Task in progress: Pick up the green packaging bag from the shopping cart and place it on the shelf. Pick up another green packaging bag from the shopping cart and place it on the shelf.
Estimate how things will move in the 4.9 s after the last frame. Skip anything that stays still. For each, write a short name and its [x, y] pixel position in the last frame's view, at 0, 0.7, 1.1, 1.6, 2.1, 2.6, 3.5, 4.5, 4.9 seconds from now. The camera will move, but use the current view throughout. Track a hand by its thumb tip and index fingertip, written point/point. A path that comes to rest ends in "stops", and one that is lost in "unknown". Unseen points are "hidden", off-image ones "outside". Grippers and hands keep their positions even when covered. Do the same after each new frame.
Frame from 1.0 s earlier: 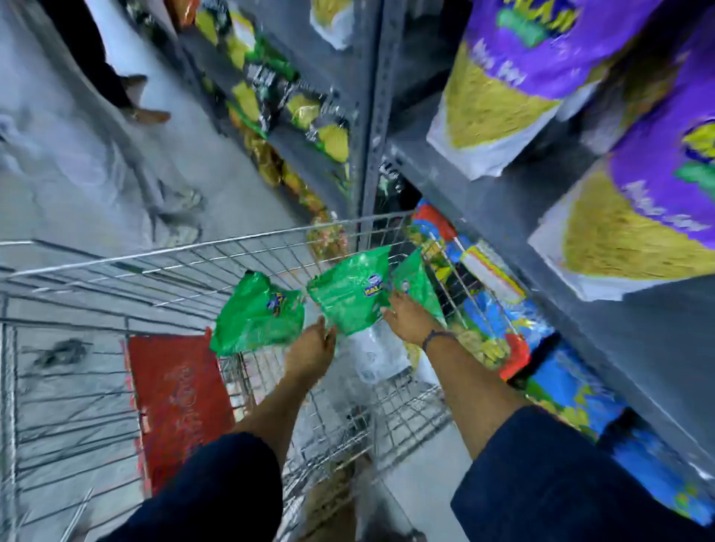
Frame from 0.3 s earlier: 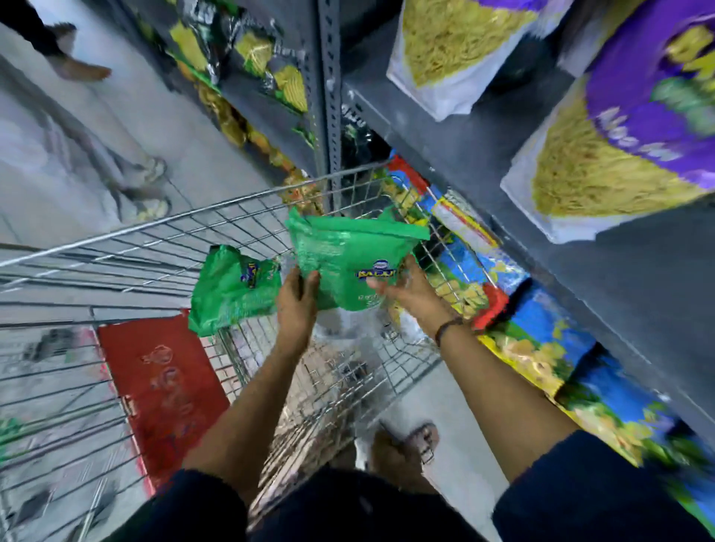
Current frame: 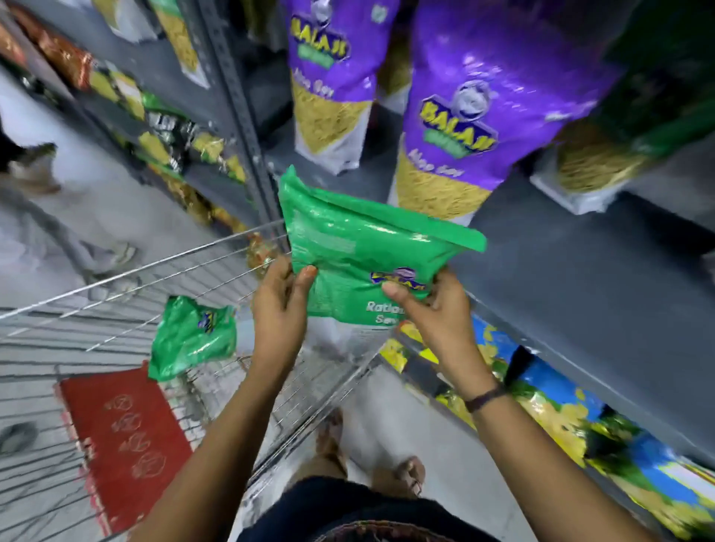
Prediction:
green Balaji Ratlami Sev bag: [357, 270] [637, 208] [628, 199] [641, 198] [572, 221] stops
green Balaji Ratlami Sev bag: [356, 311] [356, 311] [356, 311] [356, 311] [346, 291] [306, 306] [333, 272] outside outside
left hand: [314, 267]/[317, 264] [541, 200]/[567, 211] [570, 211]/[559, 201] [522, 223]/[523, 213] [292, 318]/[303, 326] [312, 320]/[307, 321] [315, 324]/[304, 306] outside outside
right hand: [382, 287]/[396, 264] [639, 270]/[633, 262] [660, 286]/[642, 274] [612, 287]/[602, 275] [368, 292]/[362, 302] [348, 319]/[353, 323] [362, 354]/[380, 292] outside outside

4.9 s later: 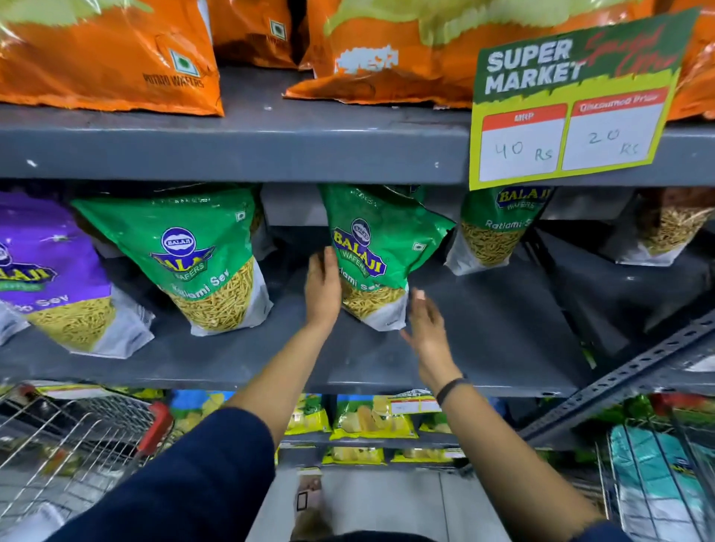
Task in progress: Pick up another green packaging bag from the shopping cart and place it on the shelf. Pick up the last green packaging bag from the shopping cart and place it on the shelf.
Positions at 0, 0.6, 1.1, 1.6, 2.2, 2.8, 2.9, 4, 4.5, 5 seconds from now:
green Balaji Ratlami Sev bag: [378, 255] [314, 259] hidden hidden [365, 294] [365, 294] [365, 294] [365, 294] [365, 294] [434, 242]
green Balaji Ratlami Sev bag: [36, 525] [36, 525] outside outside outside [468, 309] [518, 283] [529, 284] [527, 286] [537, 287]
left hand: [331, 252]/[337, 255] [220, 331]/[226, 324] outside outside outside [440, 236]/[428, 241] [497, 199]/[472, 225] [486, 275]/[493, 274] [434, 302]/[437, 302] [335, 269]/[350, 260]
right hand: [416, 292]/[406, 292] [339, 312]/[335, 313] outside outside outside [535, 241]/[535, 237] [594, 208]/[592, 205] [584, 305]/[569, 297] [543, 337]/[539, 339] [422, 278]/[411, 273]

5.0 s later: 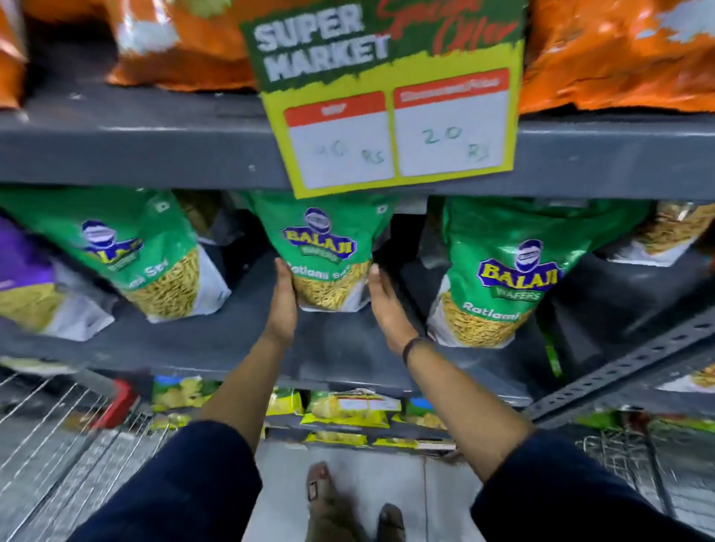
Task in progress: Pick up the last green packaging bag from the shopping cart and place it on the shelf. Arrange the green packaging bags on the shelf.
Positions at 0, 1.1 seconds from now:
green Balaji Ratlami Sev bag: [324, 248] [341, 268]
left hand: [282, 261]/[302, 251] [124, 272]/[157, 268]
right hand: [373, 274]/[368, 266] [209, 268]/[222, 266]

